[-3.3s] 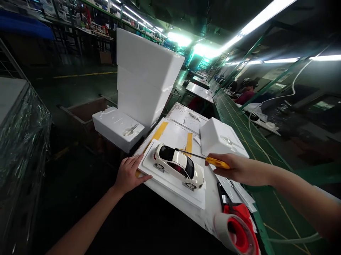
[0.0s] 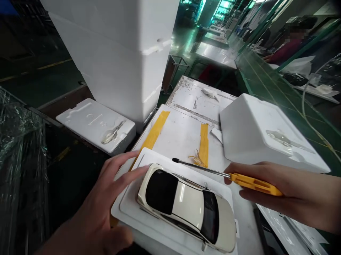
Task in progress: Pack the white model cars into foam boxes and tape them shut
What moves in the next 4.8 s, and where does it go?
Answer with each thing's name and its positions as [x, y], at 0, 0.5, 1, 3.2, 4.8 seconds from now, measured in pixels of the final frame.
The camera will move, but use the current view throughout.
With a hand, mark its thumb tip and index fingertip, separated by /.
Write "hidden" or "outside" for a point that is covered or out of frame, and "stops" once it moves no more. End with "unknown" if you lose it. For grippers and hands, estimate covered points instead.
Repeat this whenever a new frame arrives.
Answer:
white model car on foam base: [185, 211] [189, 219] [184, 231] [174, 240] [179, 234]
yellow air blow gun: hidden hidden [264, 222] outside outside
left hand: [128, 236]/[145, 172] [164, 220]/[169, 177] [137, 216]/[139, 160] [123, 214]/[128, 194] [126, 210]/[129, 193]

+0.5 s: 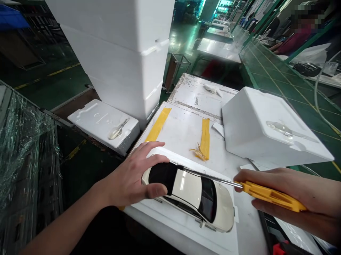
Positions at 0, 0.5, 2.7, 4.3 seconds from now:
white model car on foam base: [186, 197] [182, 205] [174, 215] [179, 210]
yellow air blow gun: hidden [261, 204] outside outside
left hand: [163, 193]/[170, 164] [141, 193]/[142, 149] [129, 195]/[133, 179] [132, 193]/[134, 178]

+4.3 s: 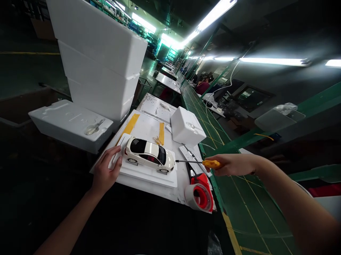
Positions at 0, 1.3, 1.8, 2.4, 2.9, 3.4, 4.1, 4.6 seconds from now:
yellow air blow gun: [209, 164] [194, 150] [259, 102] [308, 116] [303, 118] [303, 118] hidden hidden
white sticker backing strip: [189, 159] [189, 159] [189, 159] [189, 159] [189, 157] [211, 154] [120, 199] [118, 196]
right hand: [217, 179]/[206, 172] [199, 164]/[192, 159] [255, 105]/[254, 94] [294, 116]/[335, 120] [193, 163]/[196, 161] [215, 159]/[216, 164] [132, 202]/[128, 192] [134, 204]/[128, 194]

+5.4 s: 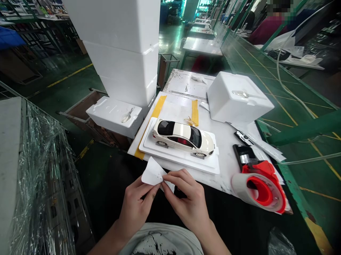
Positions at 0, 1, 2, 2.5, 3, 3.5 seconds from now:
white sticker backing strip: [157, 175] [158, 174] [157, 172] [146, 169] [138, 169] [138, 170]
left hand: [158, 185]/[165, 180] [156, 182]/[164, 181] [157, 181]/[163, 180] [140, 170]/[143, 175] [132, 171]/[135, 171] [131, 172]/[133, 171]
right hand: [165, 182]/[160, 179] [163, 181]/[162, 184] [163, 180]/[161, 182] [168, 166]/[167, 169] [174, 147]/[173, 151] [174, 146]/[174, 150]

